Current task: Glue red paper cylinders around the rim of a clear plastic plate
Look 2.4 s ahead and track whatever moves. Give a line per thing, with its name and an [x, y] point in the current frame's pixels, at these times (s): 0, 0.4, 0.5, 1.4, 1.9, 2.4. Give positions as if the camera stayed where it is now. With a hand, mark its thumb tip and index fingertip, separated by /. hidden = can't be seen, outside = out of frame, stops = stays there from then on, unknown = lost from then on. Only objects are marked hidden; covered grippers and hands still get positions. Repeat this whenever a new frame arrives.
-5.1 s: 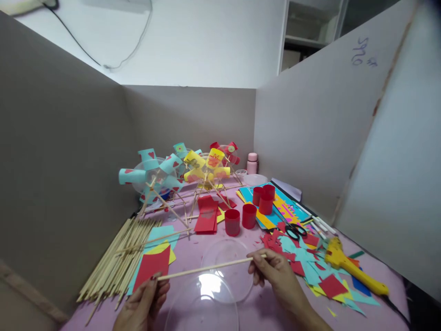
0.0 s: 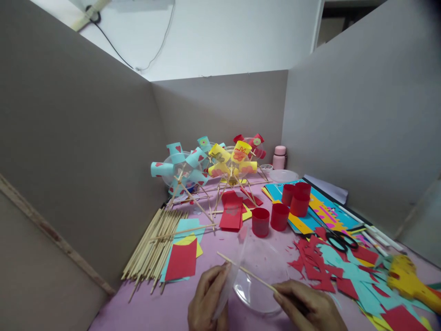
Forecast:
wooden stick: hidden [276, 262] [279, 252] [290, 244] [276, 259] [249, 274]
clear plastic plate: [231, 274] [197, 260] [199, 263] [193, 280] stops
clear plastic plate: [262, 279] [262, 279] [262, 279] [255, 269] [209, 248] [213, 255]
left hand: [227, 284]/[231, 271] [197, 257]/[192, 248] [195, 254]/[185, 243] [261, 315]/[251, 268] [210, 266]/[211, 253] [209, 266]/[207, 256]

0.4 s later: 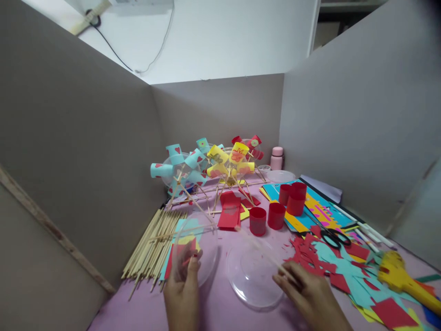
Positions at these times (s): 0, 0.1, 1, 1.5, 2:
wooden stick: [272, 259] [275, 250] [285, 242] [272, 256] [246, 272]
clear plastic plate: [196, 257] [198, 260] [192, 275] stops
clear plastic plate: [256, 275] [256, 275] [251, 265] [208, 246] [211, 252]
left hand: [196, 255]/[191, 246] [194, 252]/[184, 242] [257, 309]/[247, 264] [209, 263]/[209, 251] [208, 262]/[206, 254]
right hand: [274, 275]/[277, 285] [283, 267]/[285, 275] [280, 261]/[293, 284] [281, 273]/[266, 262] [268, 295]/[252, 275]

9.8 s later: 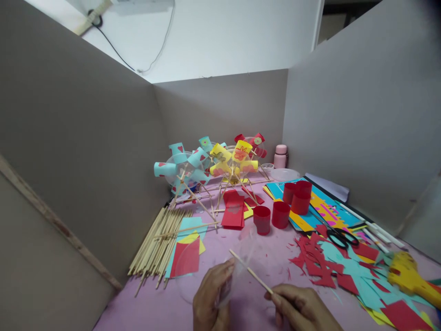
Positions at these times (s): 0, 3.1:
clear plastic plate: [237, 267] [260, 301]
left hand: [227, 290]/[234, 273] [154, 247]/[148, 248]

